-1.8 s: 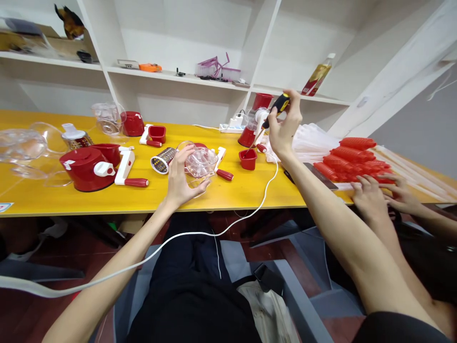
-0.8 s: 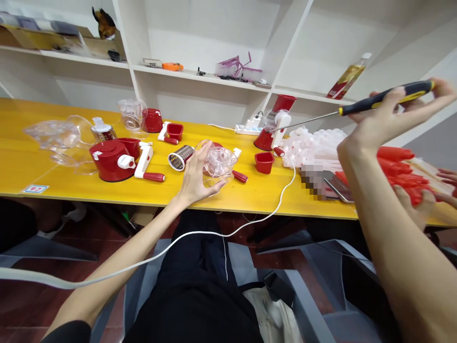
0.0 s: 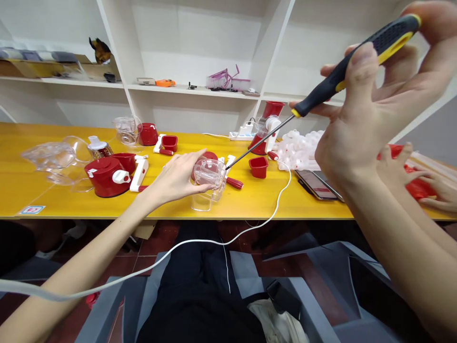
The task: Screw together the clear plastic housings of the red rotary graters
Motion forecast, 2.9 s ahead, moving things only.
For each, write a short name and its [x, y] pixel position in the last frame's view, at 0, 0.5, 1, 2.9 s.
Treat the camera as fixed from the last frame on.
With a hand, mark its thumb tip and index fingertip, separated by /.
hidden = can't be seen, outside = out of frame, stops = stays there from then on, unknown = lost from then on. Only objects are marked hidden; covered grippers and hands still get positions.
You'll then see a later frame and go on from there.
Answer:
black and yellow screwdriver: [298, 111] [272, 118] [274, 123] hidden
left hand: [212, 187]/[208, 151] [211, 188]/[213, 160] [211, 189]/[214, 161] [203, 190]/[190, 170]
right hand: [376, 49]/[401, 23] [314, 65]/[336, 45] [321, 77]/[340, 57] unknown

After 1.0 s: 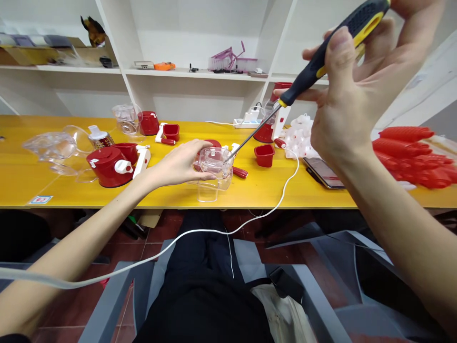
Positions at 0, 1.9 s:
left hand: [214, 177]/[216, 148] [205, 179]/[192, 158]

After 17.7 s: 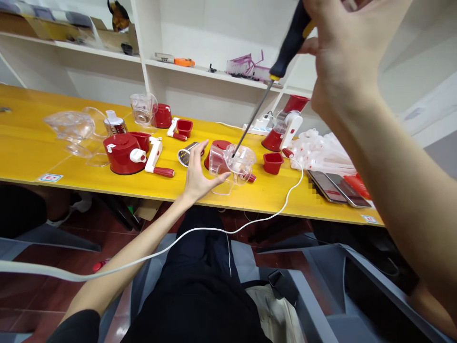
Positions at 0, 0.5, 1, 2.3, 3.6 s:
left hand: [234, 175]/[213, 141] [248, 169]/[231, 151] stops

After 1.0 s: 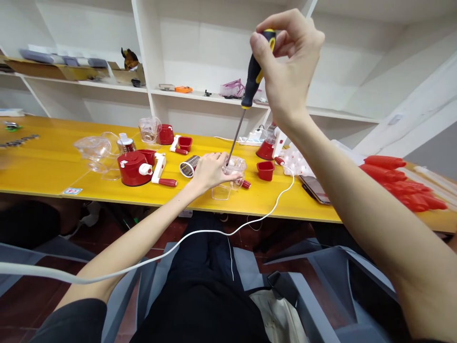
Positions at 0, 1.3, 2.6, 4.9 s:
right hand: [255, 37]/[252, 39] [262, 32]/[269, 30] [257, 34]/[261, 33] [247, 62]/[257, 33]

